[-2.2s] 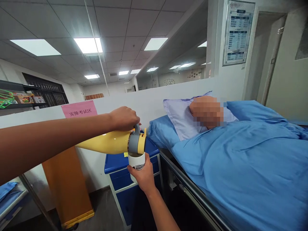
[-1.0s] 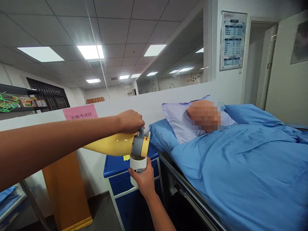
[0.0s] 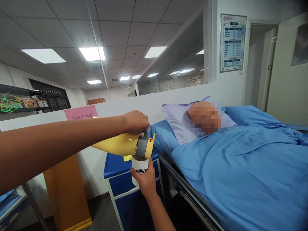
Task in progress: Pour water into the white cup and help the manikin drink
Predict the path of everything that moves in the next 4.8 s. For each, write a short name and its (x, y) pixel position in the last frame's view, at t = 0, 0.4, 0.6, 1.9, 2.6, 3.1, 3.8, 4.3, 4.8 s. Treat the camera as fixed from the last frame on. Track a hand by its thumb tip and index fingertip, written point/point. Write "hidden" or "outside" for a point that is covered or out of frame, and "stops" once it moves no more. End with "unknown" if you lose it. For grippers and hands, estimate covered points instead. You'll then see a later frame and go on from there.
yellow thermos jug: (122, 144) (121, 143) (121, 144) (120, 145) (111, 146) (114, 139) stops
white cup with straw: (140, 171) (140, 171) (140, 171) (139, 171) (136, 170) (149, 167) (146, 169) (153, 165) (170, 165)
yellow cloth: (128, 158) (128, 158) (128, 158) (128, 158) (128, 158) (128, 158) (128, 158) (128, 158) (133, 153)
left hand: (144, 129)/(142, 129) (144, 129)/(142, 129) (144, 129)/(142, 129) (143, 130)/(141, 129) (123, 128)/(120, 130) (104, 125)/(103, 131) (104, 129)/(103, 134) unknown
right hand: (132, 169)/(140, 160) (131, 168)/(140, 161) (131, 168)/(140, 160) (131, 169)/(139, 161) (131, 172)/(137, 161) (144, 165)/(149, 161) (142, 169)/(146, 165) (150, 166)/(153, 160) (164, 167)/(168, 162)

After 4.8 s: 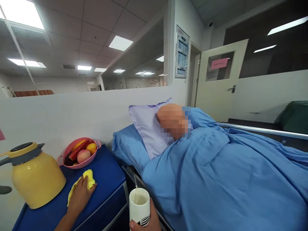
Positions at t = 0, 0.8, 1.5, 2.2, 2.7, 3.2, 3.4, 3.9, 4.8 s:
white cup with straw: (140, 210) (217, 164) (202, 145) stops
yellow cloth: (86, 182) (169, 162) (174, 152) stops
left hand: (92, 187)/(94, 180) (169, 156)/(167, 154) (169, 147)/(175, 142) (170, 150)/(171, 144) stops
right hand: (132, 220)/(137, 200) (209, 160)/(207, 155) (197, 145)/(197, 140) (197, 147)/(194, 141) (195, 144)/(192, 139) (197, 144)/(192, 139) (197, 144)/(192, 140) (196, 145)/(192, 140) (197, 144)/(194, 141)

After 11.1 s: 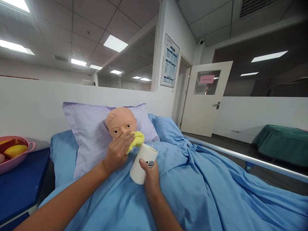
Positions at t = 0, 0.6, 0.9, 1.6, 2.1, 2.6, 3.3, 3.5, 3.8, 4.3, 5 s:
yellow cloth: (135, 140) (133, 148) (135, 152) (132, 137) (132, 146) (131, 148) (129, 146) (130, 148) (129, 139) (130, 146) (126, 154)
left hand: (130, 147)/(137, 138) (136, 153)/(141, 148) (135, 159)/(139, 151) (133, 145)/(139, 141) (135, 152)/(139, 147) (130, 153)/(137, 147) (135, 157)/(140, 151) (129, 155)/(138, 150) (131, 148)/(138, 143) (125, 154)/(135, 147) (122, 155)/(124, 149)

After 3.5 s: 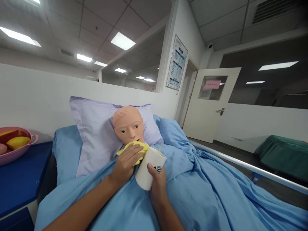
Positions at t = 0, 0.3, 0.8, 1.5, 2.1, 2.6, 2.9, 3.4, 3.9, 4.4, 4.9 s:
white cup with straw: (150, 168) (150, 169) (150, 169) (149, 169) (144, 173) (138, 177) (137, 177) (137, 175) (139, 173) stops
yellow cloth: (137, 149) (137, 139) (138, 147) (133, 155) (116, 160) stops
left hand: (136, 157)/(146, 152) (138, 149)/(146, 145) (132, 155)/(144, 149) (128, 156)/(130, 149) (114, 158)/(115, 153) stops
right hand: (147, 162)/(151, 153) (147, 162)/(148, 156) (147, 162)/(149, 154) (147, 163)/(149, 157) (139, 172)/(140, 162) (130, 178)/(134, 162) (130, 177)/(134, 162) (131, 174)/(133, 160) (134, 170)/(135, 159) stops

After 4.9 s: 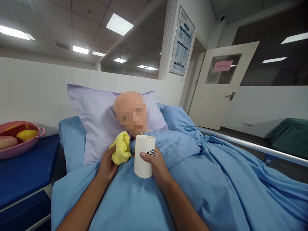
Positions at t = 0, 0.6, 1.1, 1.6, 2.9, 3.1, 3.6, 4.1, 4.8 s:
white cup with straw: (144, 157) (145, 157) (144, 157) (144, 157) (156, 153) stops
yellow cloth: (121, 148) (121, 148) (121, 148) (121, 148) (140, 132) (140, 142) (140, 130) (141, 128) (142, 131)
left hand: (119, 146)/(121, 139) (119, 145)/(121, 140) (119, 146)/(121, 140) (119, 145)/(121, 140) (140, 141)/(148, 135) (136, 150)/(143, 142) (137, 138)/(146, 131) (134, 137)/(145, 127) (134, 138)/(148, 130)
right hand: (139, 152)/(140, 144) (140, 152)/(140, 144) (139, 153)/(140, 145) (139, 152)/(140, 145) (154, 148)/(156, 140) (153, 147)/(157, 140) (153, 147)/(154, 140) stops

